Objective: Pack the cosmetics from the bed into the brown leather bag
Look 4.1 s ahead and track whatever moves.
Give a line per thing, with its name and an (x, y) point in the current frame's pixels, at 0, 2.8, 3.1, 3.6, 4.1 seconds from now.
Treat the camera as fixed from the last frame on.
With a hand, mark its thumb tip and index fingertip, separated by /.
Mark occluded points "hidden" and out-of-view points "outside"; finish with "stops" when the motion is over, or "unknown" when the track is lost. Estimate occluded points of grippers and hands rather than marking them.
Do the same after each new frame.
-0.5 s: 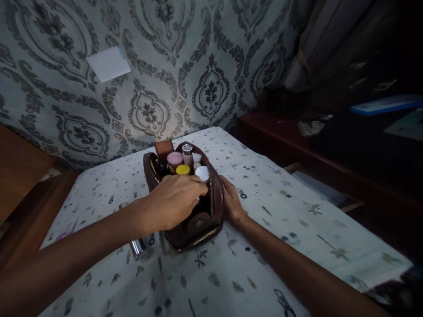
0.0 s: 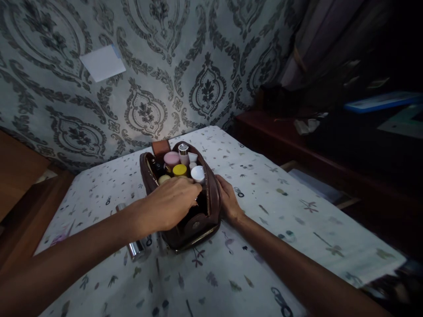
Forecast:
small pink-capped bottle: (59, 238) (160, 188) (175, 196) hidden hidden
left hand: (194, 201)/(190, 205) (167, 185)/(155, 190) (179, 195)/(167, 201) (182, 209)/(175, 202) (184, 208)/(175, 204)

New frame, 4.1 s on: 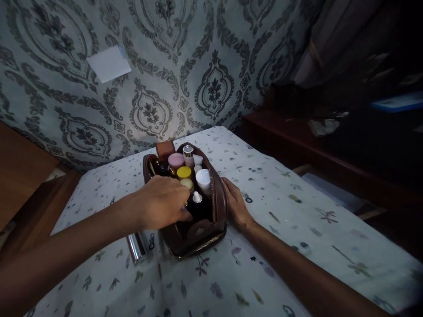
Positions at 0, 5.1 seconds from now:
right hand: (217, 179)/(213, 188) (201, 244)/(191, 231)

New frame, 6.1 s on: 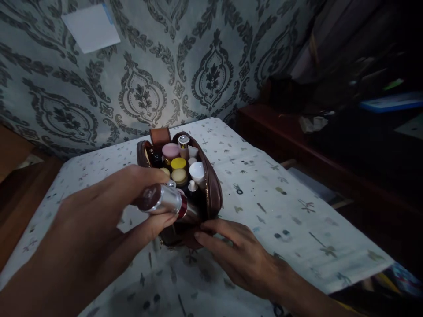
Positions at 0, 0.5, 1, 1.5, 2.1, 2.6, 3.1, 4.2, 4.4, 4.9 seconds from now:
silver bottle with red band: (173, 204) (181, 198) (175, 193) (167, 193) (231, 144) (249, 126) (163, 175) (190, 186) (164, 200) (175, 122)
left hand: (166, 220)/(162, 183) (184, 195)/(191, 185) (172, 200)/(173, 160) (162, 204)/(162, 176) (162, 207)/(172, 200) (159, 208)/(167, 203) (149, 210)/(162, 202) (147, 210)/(158, 206) (148, 210)/(159, 205) (143, 213)/(155, 208)
right hand: (218, 240)/(197, 236) (214, 241)/(196, 231) (210, 240)/(194, 217) (161, 195)/(151, 172) (257, 103)/(280, 56) (278, 104)/(304, 83) (182, 192)/(179, 194) (209, 156)/(219, 150) (161, 176)/(170, 173) (195, 93)/(195, 56)

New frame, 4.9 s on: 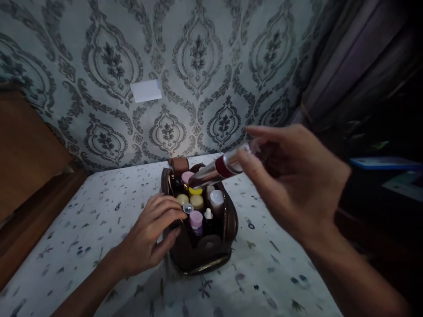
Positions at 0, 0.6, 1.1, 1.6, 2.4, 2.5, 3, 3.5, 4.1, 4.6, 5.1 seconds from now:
silver bottle with red band: (221, 167) (211, 197) (193, 198) (214, 232) (211, 223) (208, 199) (207, 215) (212, 217) (209, 205) (204, 208) (204, 208)
left hand: (176, 228)/(189, 223) (189, 213)/(196, 193) (204, 216)/(203, 181) (222, 241)/(212, 236) (215, 216)/(201, 214) (208, 192)/(196, 189) (194, 220)/(211, 220) (207, 228)/(222, 225) (213, 211)/(221, 194) (198, 223)/(213, 214) (192, 228)/(200, 219)
right hand: (235, 156)/(237, 142) (231, 187)/(236, 180) (218, 257)/(211, 249) (228, 275)/(221, 264) (230, 273)/(222, 262) (229, 272)/(221, 261) (231, 272)/(221, 261) (230, 264)/(223, 253) (228, 224)/(219, 211) (232, 234)/(219, 220) (217, 237)/(213, 218)

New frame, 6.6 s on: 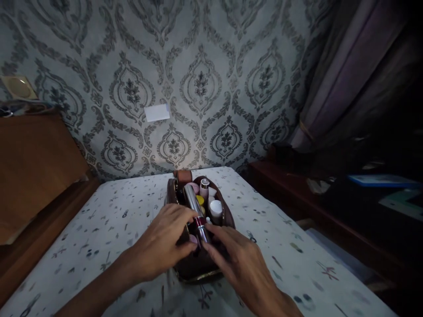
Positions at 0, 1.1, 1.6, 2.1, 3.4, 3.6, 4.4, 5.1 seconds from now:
silver bottle with red band: (197, 215) hidden (185, 198) (187, 202) (180, 193) (181, 194) (180, 203) (179, 202)
white bottle with silver cap: hidden (192, 221) (192, 221) (192, 221) (197, 223) (204, 231) (204, 245) (198, 242)
right hand: (208, 240)/(203, 229) (228, 213)/(220, 211) (210, 231)/(202, 229) (209, 232)/(212, 240) (198, 208)/(200, 208) (204, 218)/(207, 218) (204, 246)/(209, 250) (193, 245)/(187, 237)

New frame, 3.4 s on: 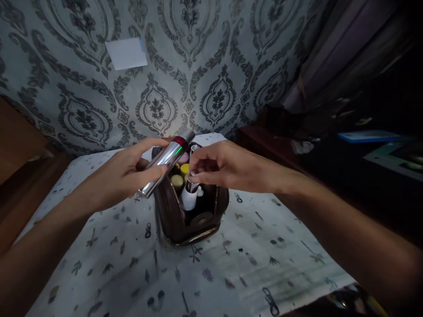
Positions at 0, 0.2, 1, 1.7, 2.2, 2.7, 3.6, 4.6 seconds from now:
silver bottle with red band: (167, 162) (168, 163) (168, 173) (166, 173) (162, 175) (160, 178) (161, 178) (170, 185)
small pink-capped bottle: hidden hidden hidden hidden hidden (181, 199) (176, 192) hidden
white bottle with silver cap: (190, 195) (198, 202) (197, 215) (191, 212) hidden hidden hidden hidden
left hand: (167, 166)/(171, 147) (169, 167)/(172, 149) (170, 177)/(171, 157) (169, 178)/(168, 156) (165, 180)/(162, 159) (165, 181)/(161, 160) (165, 186)/(162, 162) (174, 169)/(170, 154)
right hand: (190, 178)/(192, 178) (198, 189)/(202, 188) (198, 218)/(204, 220) (185, 216)/(178, 208) (183, 217)/(182, 211) (183, 207)/(182, 194) (185, 219)/(178, 207) (193, 212)/(185, 205)

